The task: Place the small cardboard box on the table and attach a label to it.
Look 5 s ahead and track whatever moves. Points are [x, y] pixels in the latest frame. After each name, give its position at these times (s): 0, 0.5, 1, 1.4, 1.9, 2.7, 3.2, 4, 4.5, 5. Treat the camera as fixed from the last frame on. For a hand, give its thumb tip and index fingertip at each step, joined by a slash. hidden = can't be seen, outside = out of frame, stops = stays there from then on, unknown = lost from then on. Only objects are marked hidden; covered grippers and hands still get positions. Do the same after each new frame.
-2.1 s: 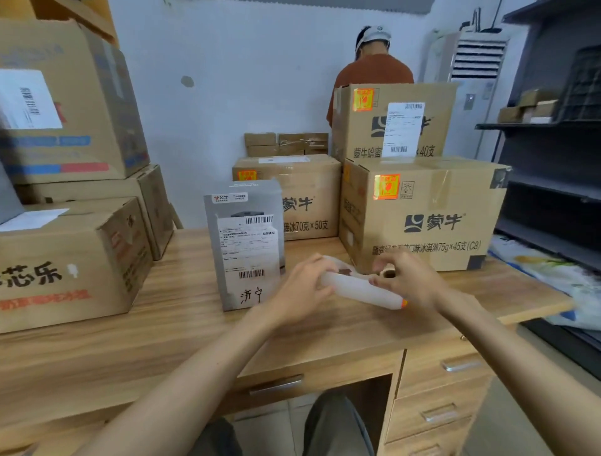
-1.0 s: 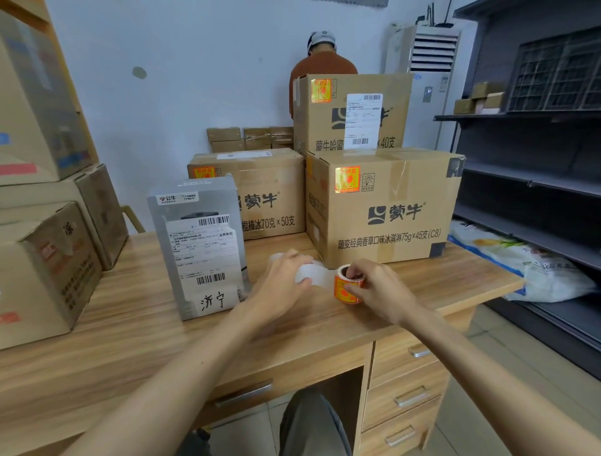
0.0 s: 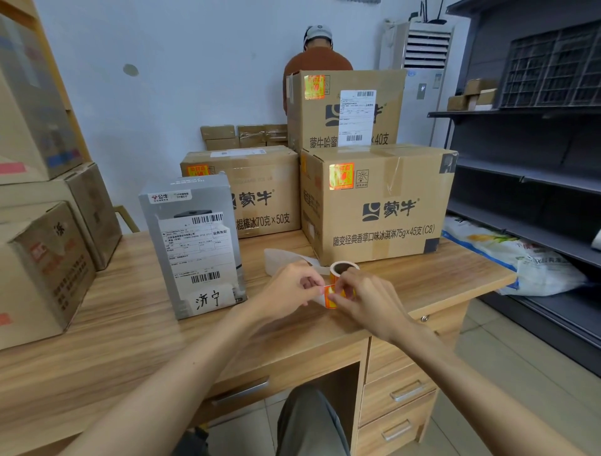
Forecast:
roll of orange stickers with white backing strip: [344, 280] [343, 280] [344, 279] [343, 277] [343, 278] [321, 275] stops
orange fragile sticker: [331, 297] [330, 299] [334, 296] [334, 292] [367, 288] [217, 245] [176, 245] [162, 216] [165, 214] [165, 210]
left hand: [322, 287]/[322, 290] [324, 287]/[330, 292] [327, 286]/[332, 288] [319, 279]/[323, 282] [314, 273]/[320, 276] [218, 239]/[218, 249] [164, 241]/[164, 248] [149, 208]/[148, 216] [150, 201]/[149, 213] [153, 202]/[148, 215]
right hand: [329, 295]/[340, 294] [325, 292]/[335, 293] [330, 288]/[335, 293] [346, 294]/[348, 299] [374, 288]/[380, 295] [237, 258]/[238, 259] [189, 229]/[194, 234] [171, 203]/[183, 212] [174, 202]/[185, 211] [176, 200]/[193, 207]

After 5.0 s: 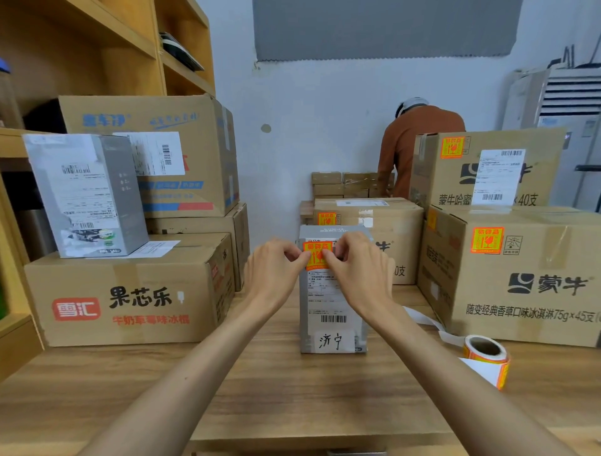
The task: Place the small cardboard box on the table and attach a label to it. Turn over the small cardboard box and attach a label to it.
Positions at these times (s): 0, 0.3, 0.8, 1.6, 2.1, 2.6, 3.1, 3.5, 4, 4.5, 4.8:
left hand: [309, 247]/[302, 257] [309, 243]/[298, 220] [313, 241]/[307, 238] [322, 261]/[306, 237] [314, 261]/[306, 238] [313, 264]/[307, 238] [309, 245]/[306, 238] [314, 265]/[307, 227] [313, 260]/[311, 251] [314, 284]/[314, 258] [314, 284]/[307, 255]
right hand: [328, 247]/[341, 255] [325, 247]/[334, 232] [329, 239]/[327, 233] [323, 263]/[329, 236] [330, 258]/[329, 233] [331, 262]/[330, 231] [329, 249]/[328, 233] [332, 263]/[336, 223] [350, 288]/[374, 258] [340, 288]/[348, 264] [342, 289]/[345, 265]

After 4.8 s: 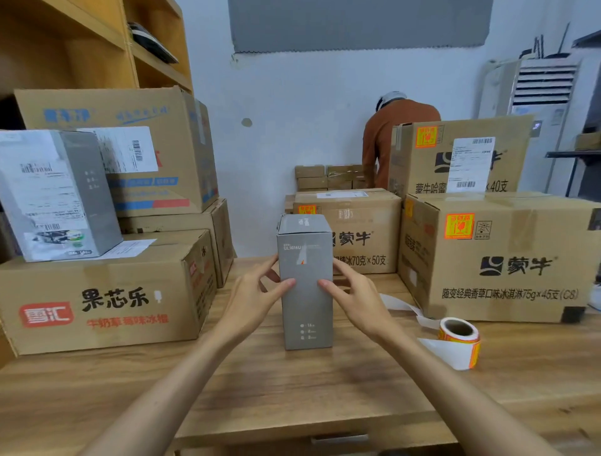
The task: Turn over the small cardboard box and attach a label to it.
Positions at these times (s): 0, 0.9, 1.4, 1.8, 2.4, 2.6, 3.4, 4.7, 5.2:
roll of orange stickers with white backing strip: [458, 341] [476, 346] [468, 344] [477, 345] [471, 341] [471, 341] [469, 339] [467, 340] [464, 336]
orange fragile sticker: hidden hidden [443, 350] [438, 347] [434, 346] [435, 348] [430, 353] [437, 353] [446, 347]
left hand: [293, 276]/[284, 247] [443, 348]/[440, 346] [400, 329]/[398, 333] [398, 327]/[397, 328] [417, 332]/[419, 338] [417, 332]/[420, 339] [416, 338]/[423, 343] [431, 340]/[432, 345] [416, 325]/[422, 329]
right hand: [320, 279]/[324, 256] [479, 348]/[467, 338] [450, 347]/[449, 337] [451, 340]/[455, 335] [449, 339]/[454, 336] [447, 338]/[457, 327] [426, 344]/[437, 351] [437, 345]/[439, 348] [462, 352]/[467, 359]

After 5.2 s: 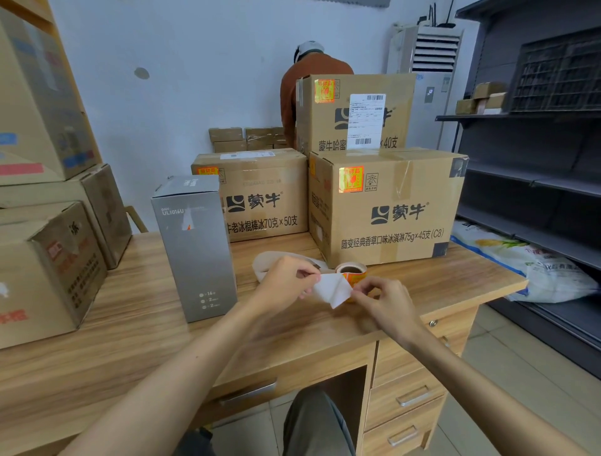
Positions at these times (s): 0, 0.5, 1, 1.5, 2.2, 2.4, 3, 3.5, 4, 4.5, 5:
orange fragile sticker: [339, 291] [362, 295] [327, 249] [245, 226] [182, 226] [178, 219] [178, 218] [179, 214] stops
left hand: [316, 276]/[321, 280] [312, 272]/[318, 274] [308, 235]/[309, 251] [241, 226]/[242, 229] [166, 222]/[167, 229] [169, 217]/[166, 225] [165, 210]/[163, 220] [165, 205]/[159, 217] [166, 205]/[154, 176] [166, 207]/[162, 192] [176, 222]/[162, 189]
right hand: [352, 293]/[355, 299] [376, 290]/[376, 297] [336, 257]/[342, 261] [246, 249]/[261, 254] [194, 225]/[200, 230] [191, 214]/[199, 220] [190, 213]/[198, 221] [193, 212]/[199, 219] [190, 202]/[208, 178] [184, 206]/[196, 194] [190, 220]/[195, 188]

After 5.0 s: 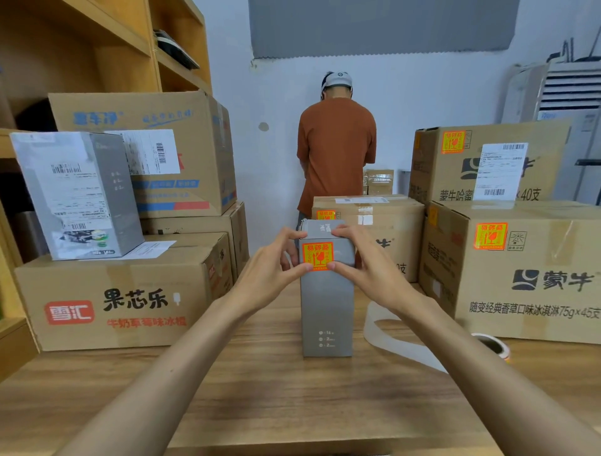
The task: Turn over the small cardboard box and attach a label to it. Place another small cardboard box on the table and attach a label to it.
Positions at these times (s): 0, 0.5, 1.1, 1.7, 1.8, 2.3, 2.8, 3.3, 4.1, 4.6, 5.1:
small grey box with handwritten note: [327, 289] [327, 288] [326, 289] [333, 285] [338, 283] [384, 226] [470, 180] outside outside outside outside
orange fragile sticker: hidden hidden hidden [328, 250] [329, 249] [374, 184] [458, 113] [596, 192] outside outside outside
orange fragile sticker: [317, 256] [317, 256] [306, 254] [298, 243] [302, 242] [346, 184] [424, 190] [527, 198] [599, 246] outside outside
left hand: [313, 263]/[304, 232] [309, 264]/[304, 233] [297, 247]/[296, 222] [325, 288]/[307, 253] [327, 286]/[318, 252] [375, 221]/[354, 191] [451, 173]/[422, 137] [600, 256]/[543, 205] outside/[595, 256] [539, 271]/[527, 259] [241, 247]/[234, 239]
right hand: [327, 263]/[333, 234] [332, 262]/[333, 232] [324, 250]/[325, 233] [352, 262]/[360, 251] [353, 262]/[362, 251] [400, 211]/[411, 194] [506, 151]/[514, 130] outside outside outside [308, 257]/[318, 242]

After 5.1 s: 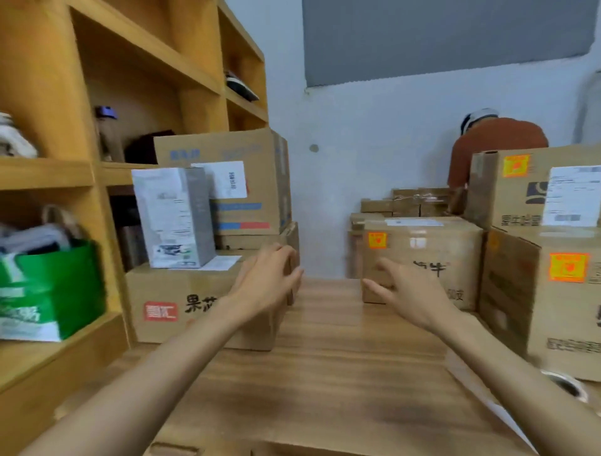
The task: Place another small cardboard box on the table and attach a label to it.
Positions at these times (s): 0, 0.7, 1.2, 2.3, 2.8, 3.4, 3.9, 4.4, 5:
small grey box with torn shipping label: [174, 218] [164, 217] [186, 216] [392, 314] [383, 311] stops
roll of orange stickers with white backing strip: [563, 390] [563, 390] [563, 390] [563, 390] [563, 390] [561, 400] [559, 398] [569, 405] [564, 407]
left hand: [302, 266]/[296, 258] [166, 243]/[143, 225] [189, 237]/[171, 210] [383, 336]/[354, 280] [366, 334]/[336, 292] [552, 427]/[544, 403] [499, 379]/[497, 386] [461, 363]/[458, 370] [527, 393]/[544, 360]
right hand: [363, 278]/[371, 264] [196, 244]/[216, 240] [206, 231]/[220, 219] [402, 332]/[418, 296] [407, 342]/[426, 305] [561, 403]/[561, 396] [591, 417]/[576, 400] [571, 407]/[571, 397] [567, 415]/[576, 411]

